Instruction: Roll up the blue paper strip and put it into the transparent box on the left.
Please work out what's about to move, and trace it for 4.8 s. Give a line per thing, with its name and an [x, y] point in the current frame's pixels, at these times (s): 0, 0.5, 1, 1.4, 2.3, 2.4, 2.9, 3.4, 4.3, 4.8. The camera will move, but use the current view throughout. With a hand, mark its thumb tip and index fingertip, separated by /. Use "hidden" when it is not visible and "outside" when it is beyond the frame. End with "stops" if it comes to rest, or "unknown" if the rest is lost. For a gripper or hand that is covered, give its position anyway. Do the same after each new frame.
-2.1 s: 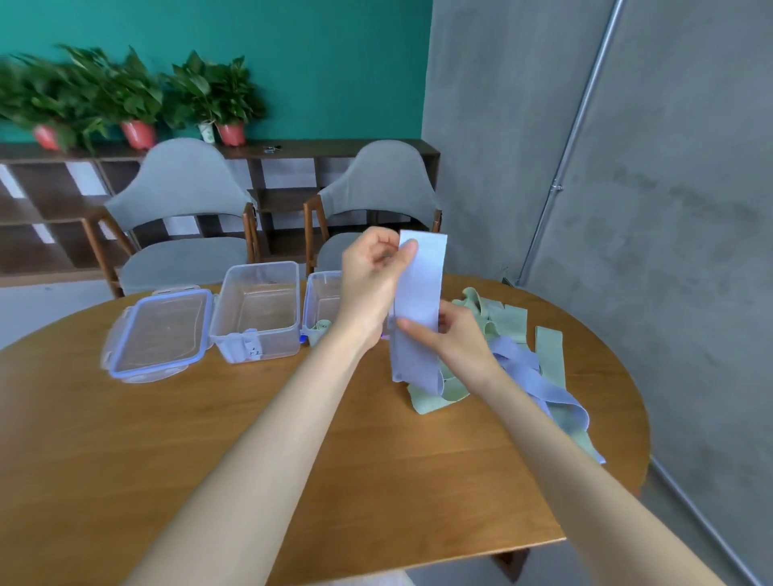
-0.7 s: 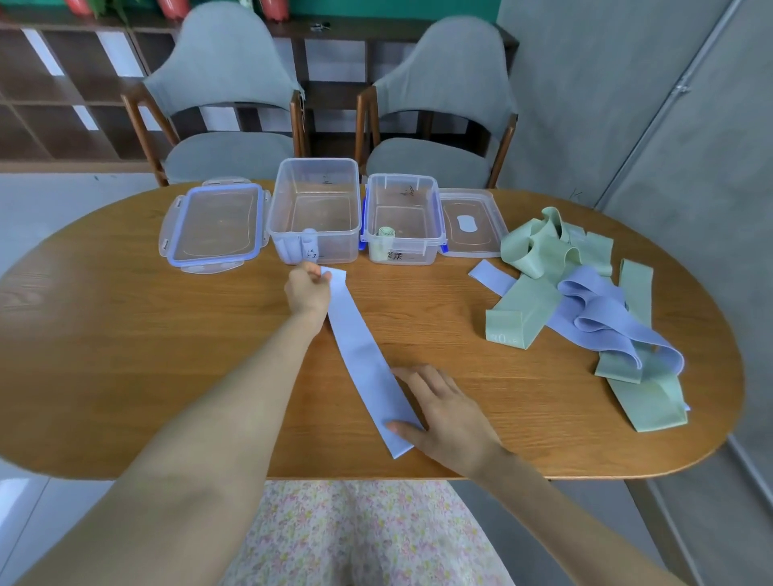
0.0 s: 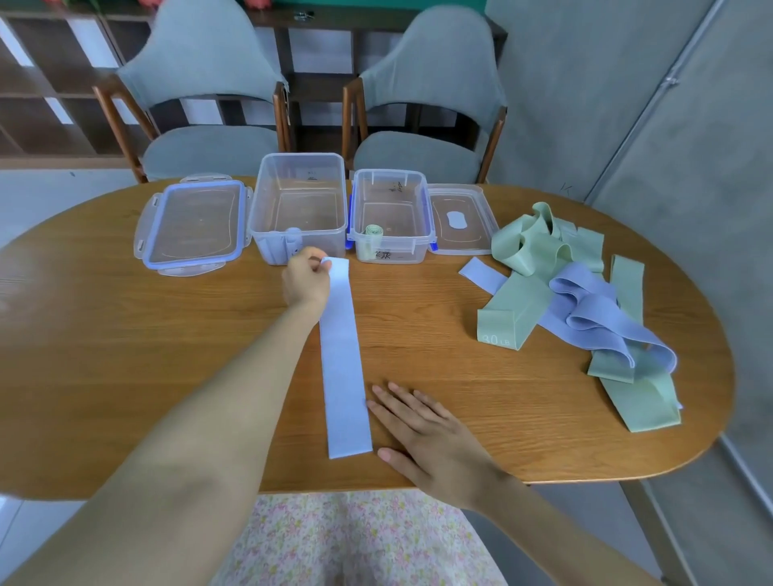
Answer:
blue strip: [343, 353] [340, 356] [344, 363] [342, 369] [344, 369] [344, 370] [343, 367] stops
left hand: [323, 260]/[327, 261] [320, 277]/[319, 267] [329, 296]/[325, 271] [348, 433]/[342, 423] [329, 458]/[338, 467] [330, 453]/[335, 467] [333, 454]/[339, 461] [319, 490]/[338, 479] [314, 498]/[340, 470] [334, 441]/[342, 452]
right hand: [380, 444]/[371, 397] [357, 446]/[342, 404] [363, 458]/[345, 412] [365, 463]/[364, 456] [370, 460]/[369, 463] [375, 456]/[371, 461] [375, 448]/[357, 455] [392, 474]/[377, 476] [382, 468]/[369, 467] [366, 437]/[367, 442]

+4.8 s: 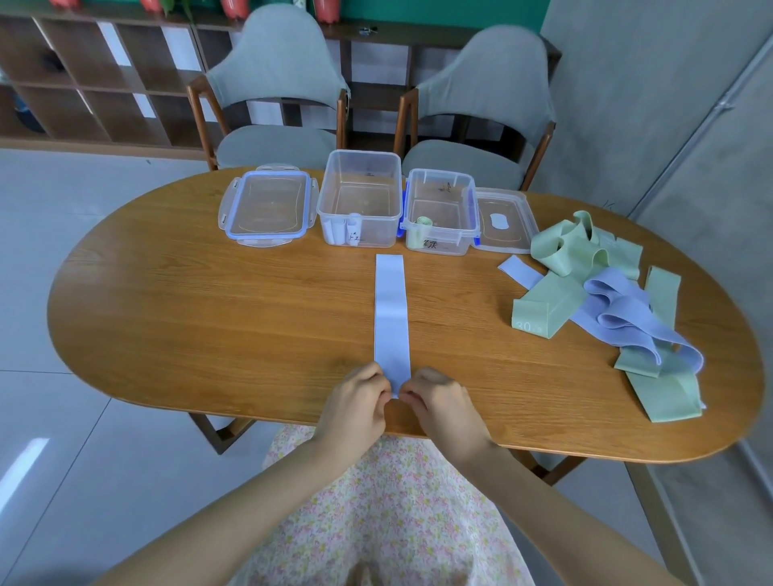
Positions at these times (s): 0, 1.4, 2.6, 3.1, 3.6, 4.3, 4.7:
blue strip: [391, 326] [392, 322] [390, 321] [388, 317] [387, 318] [384, 314] [384, 310]
left hand: [378, 393]/[384, 402] [375, 384]/[385, 386] [376, 376]/[380, 375] [375, 371]/[380, 371] [376, 367]/[380, 367] [373, 358]/[378, 361] [371, 352]/[377, 351]
right hand: [406, 393]/[406, 398] [409, 382]/[408, 386] [407, 382]/[406, 384] [405, 366]/[404, 376] [408, 370]/[406, 370] [406, 364]/[405, 380] [405, 349]/[401, 352]

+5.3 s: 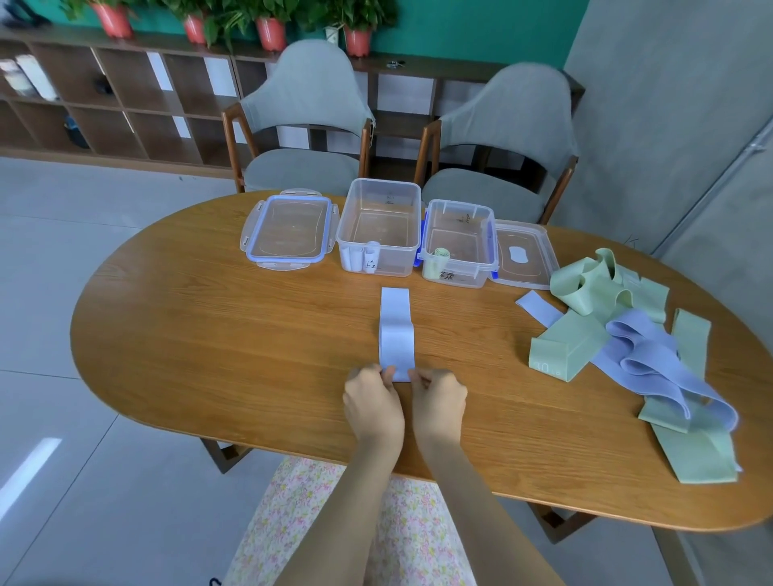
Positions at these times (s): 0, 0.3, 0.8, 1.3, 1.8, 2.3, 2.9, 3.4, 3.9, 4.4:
blue strip: [396, 336] [397, 335] [401, 373] [400, 369] [401, 361] [402, 357] [399, 374] [415, 381] [415, 383] [420, 396]
left hand: [384, 364]/[384, 373] [382, 372]/[388, 372] [386, 409]/[392, 414] [383, 398]/[386, 418] [390, 386]/[388, 388] [389, 382]/[393, 385] [389, 396]/[393, 408] [393, 398]/[398, 412] [400, 402]/[398, 400] [401, 417]/[401, 427]
right hand: [415, 372]/[410, 387] [415, 373]/[413, 389] [419, 415]/[412, 425] [420, 406]/[414, 420] [419, 401]/[413, 396] [421, 394]/[418, 412] [425, 405]/[419, 416] [425, 406]/[424, 406] [428, 411]/[423, 416] [430, 431]/[424, 438]

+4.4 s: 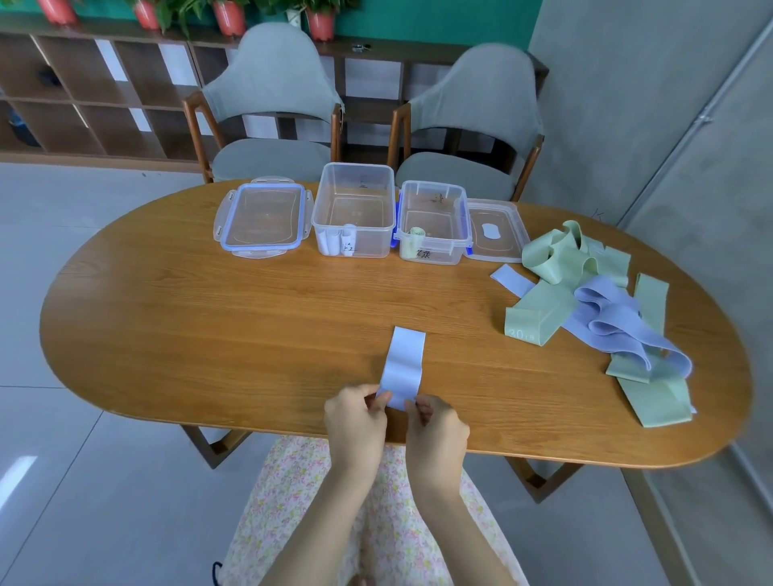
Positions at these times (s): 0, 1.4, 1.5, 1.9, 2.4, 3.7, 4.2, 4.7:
blue strip: [403, 367] [401, 363] [401, 367] [400, 360] [400, 356] [399, 356] [396, 347] [398, 332]
left hand: [386, 389]/[386, 398] [386, 376]/[389, 397] [389, 382]/[391, 406] [388, 368]/[390, 381] [387, 357]/[387, 375] [384, 358]/[389, 358] [387, 337]/[385, 337] [397, 330]/[398, 325]
right hand: [415, 400]/[410, 407] [423, 383]/[418, 401] [427, 388]/[424, 408] [420, 378]/[416, 391] [418, 361]/[413, 371] [416, 360]/[410, 368] [414, 339]/[406, 338] [410, 320]/[405, 322]

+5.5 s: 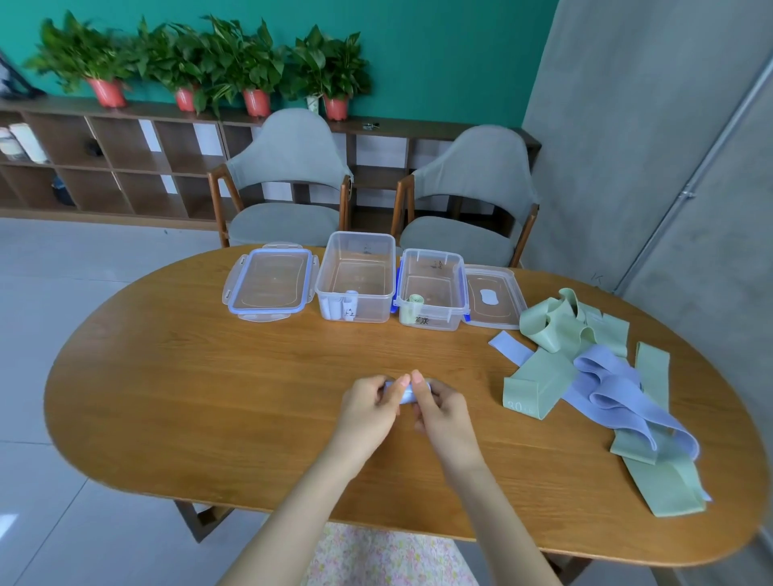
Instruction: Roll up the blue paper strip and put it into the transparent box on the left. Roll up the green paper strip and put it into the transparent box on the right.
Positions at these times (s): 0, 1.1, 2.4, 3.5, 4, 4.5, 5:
blue strip: [406, 391] [375, 267] [363, 308] stops
left hand: [405, 374]/[402, 403] [328, 277]/[313, 265] [337, 291]/[319, 273] [338, 291]/[320, 274] [334, 287]/[323, 272] [454, 330]/[459, 322] [510, 384]/[508, 376]
right hand: [412, 372]/[402, 399] [378, 262]/[385, 274] [365, 308]/[368, 309] [359, 295]/[368, 304] [393, 269]/[391, 266] [545, 332]/[535, 328] [525, 393]/[529, 390]

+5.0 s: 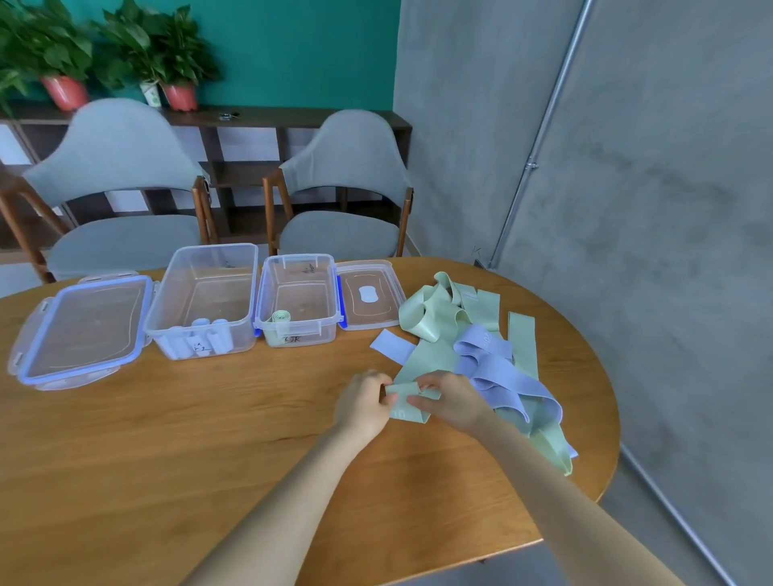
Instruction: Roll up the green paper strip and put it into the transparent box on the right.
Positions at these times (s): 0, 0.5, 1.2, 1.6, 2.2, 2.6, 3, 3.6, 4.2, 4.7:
green strip with white print: [425, 369] [419, 321] [260, 466] [290, 447] [297, 464] [292, 465] [291, 466] [278, 479] [280, 477] [281, 471]
left hand: [393, 388]/[391, 379] [402, 317]/[402, 318] [227, 320]/[236, 327] [235, 363]/[242, 364] [272, 383]/[263, 368] [277, 393]/[272, 368] [281, 413]/[279, 385] outside/[281, 576] outside outside
right hand: [408, 395]/[414, 389] [414, 327]/[411, 325] [276, 469]/[284, 474] [307, 431]/[303, 436] [307, 472]/[301, 451] [293, 547]/[288, 516] [293, 562]/[304, 545] [311, 578]/[306, 572] [309, 576]/[309, 576] [316, 566]/[309, 577]

